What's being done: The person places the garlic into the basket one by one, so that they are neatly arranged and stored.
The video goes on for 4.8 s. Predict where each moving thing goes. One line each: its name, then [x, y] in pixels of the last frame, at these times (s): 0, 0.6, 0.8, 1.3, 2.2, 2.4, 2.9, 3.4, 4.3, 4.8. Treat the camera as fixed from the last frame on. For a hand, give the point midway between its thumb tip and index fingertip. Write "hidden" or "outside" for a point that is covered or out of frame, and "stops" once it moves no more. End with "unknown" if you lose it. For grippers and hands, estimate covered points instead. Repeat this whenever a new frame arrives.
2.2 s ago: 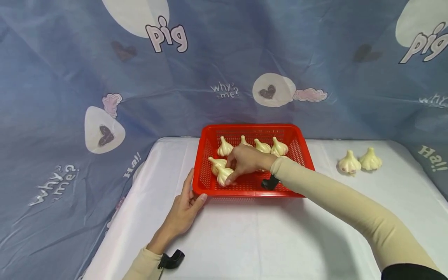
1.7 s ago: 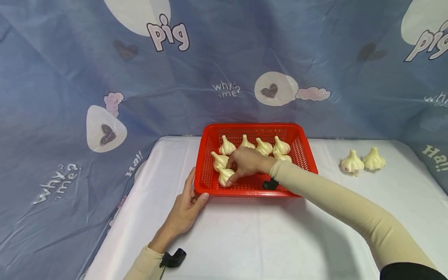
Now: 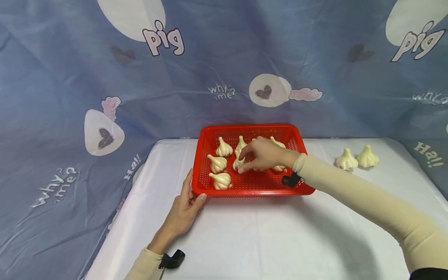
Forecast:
white garlic bulb: [346, 161] [346, 161] [346, 161] [346, 160] [344, 163] [343, 164] [343, 162] [336, 153] [318, 142] [296, 143]
right hand: [235, 166] [310, 144] [333, 147] [346, 155] [340, 163] [341, 163] [339, 161] [333, 153] [315, 144] [294, 144]

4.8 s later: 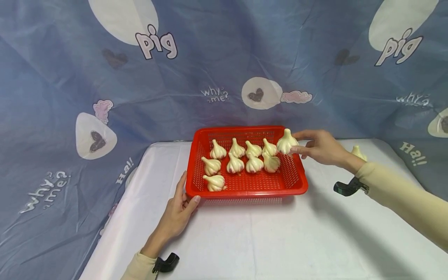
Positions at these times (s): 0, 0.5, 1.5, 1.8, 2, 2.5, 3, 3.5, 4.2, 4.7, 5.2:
white garlic bulb: [287, 144] [262, 154] [240, 175] [240, 178] [241, 179] [242, 183] [241, 183] stops
right hand: [285, 145] [261, 155] [236, 174] [236, 176] [236, 178] [238, 183] [237, 181] [236, 181] [242, 173] [267, 158] [312, 146]

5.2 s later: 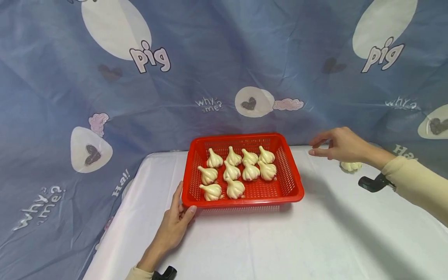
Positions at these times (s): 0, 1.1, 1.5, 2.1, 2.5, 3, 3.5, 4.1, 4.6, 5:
white garlic bulb: [351, 164] [350, 162] [350, 163] [350, 163] [350, 164] [350, 164] [351, 165] [338, 158] [317, 149] [303, 146]
right hand: [305, 151] [349, 161] [348, 162] [349, 164] [349, 164] [349, 165] [350, 166] [336, 160] [314, 153] [300, 151]

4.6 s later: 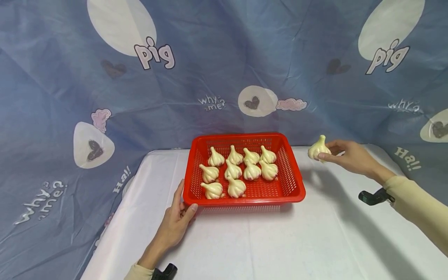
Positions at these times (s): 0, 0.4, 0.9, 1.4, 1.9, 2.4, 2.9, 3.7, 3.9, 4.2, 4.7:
white garlic bulb: [319, 150] [305, 146] [284, 149] [268, 159] [260, 172] [259, 181] [258, 184] [257, 187] stops
right hand: [316, 154] [302, 151] [282, 152] [266, 161] [257, 172] [254, 180] [254, 184] [255, 188] stops

